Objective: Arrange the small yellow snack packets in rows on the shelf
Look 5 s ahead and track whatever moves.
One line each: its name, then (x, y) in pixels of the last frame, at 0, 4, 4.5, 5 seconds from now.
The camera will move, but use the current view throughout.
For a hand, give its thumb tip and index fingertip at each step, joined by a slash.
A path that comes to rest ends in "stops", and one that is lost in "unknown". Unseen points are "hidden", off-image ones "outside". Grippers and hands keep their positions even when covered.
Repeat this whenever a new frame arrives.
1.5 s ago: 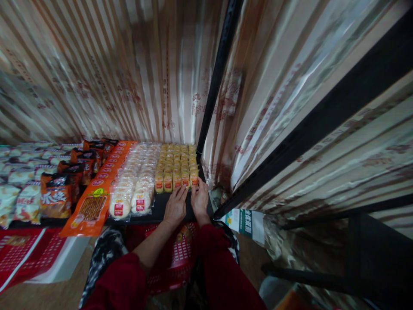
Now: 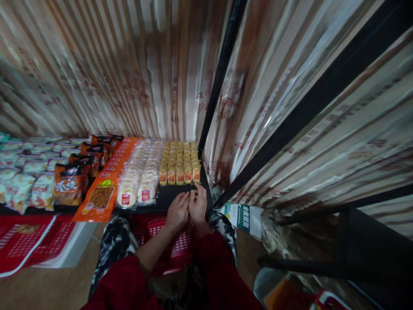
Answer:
left hand: (188, 207)/(192, 196) (167, 240)/(168, 235) (169, 244)/(170, 239) (167, 245)/(171, 240)
right hand: (194, 192)/(193, 183) (176, 234)/(176, 229) unknown

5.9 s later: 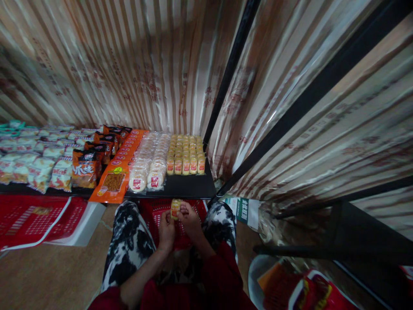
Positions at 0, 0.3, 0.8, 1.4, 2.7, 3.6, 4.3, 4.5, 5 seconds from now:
small yellow snack packet: (176, 209) (177, 205) (179, 195) (181, 187) (175, 176) (171, 168) stops
left hand: (172, 217)/(172, 213) (172, 213)/(173, 208) (174, 206)/(175, 199) (175, 200)/(177, 192) (173, 190)/(174, 180) (171, 189)/(174, 177) (171, 186)/(174, 176) stops
right hand: (179, 213)/(178, 205) (180, 208)/(179, 200) (181, 198)/(180, 190) (184, 190)/(183, 183) (178, 177)/(178, 171) (174, 173)/(174, 169) (176, 178)/(174, 170) stops

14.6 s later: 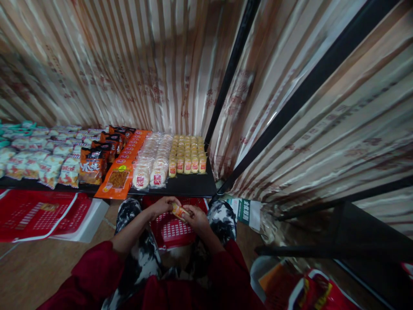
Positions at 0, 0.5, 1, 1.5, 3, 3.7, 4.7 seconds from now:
small yellow snack packet: (180, 212) (179, 208) (182, 198) (185, 184) (181, 170) stops
left hand: (173, 210)/(180, 207) (174, 204)/(181, 196) (178, 193)/(177, 190) (175, 196)/(180, 187) (175, 193)/(181, 179) (177, 192)/(182, 181) (178, 196)/(182, 186)
right hand: (183, 215)/(181, 209) (182, 212)/(179, 209) (184, 202)/(183, 200) (185, 187)/(185, 185) (183, 174)/(185, 173) (184, 177)/(183, 176) (185, 182)/(183, 181)

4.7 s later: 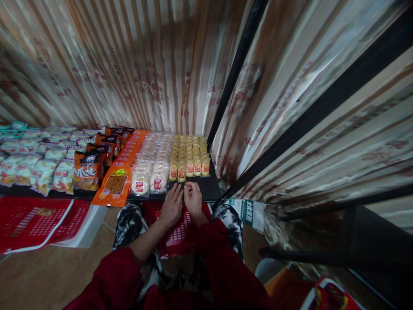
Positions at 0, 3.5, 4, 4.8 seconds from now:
left hand: (180, 201)/(184, 191) (176, 224)/(176, 222) (172, 220)/(173, 222) (172, 209)/(173, 216)

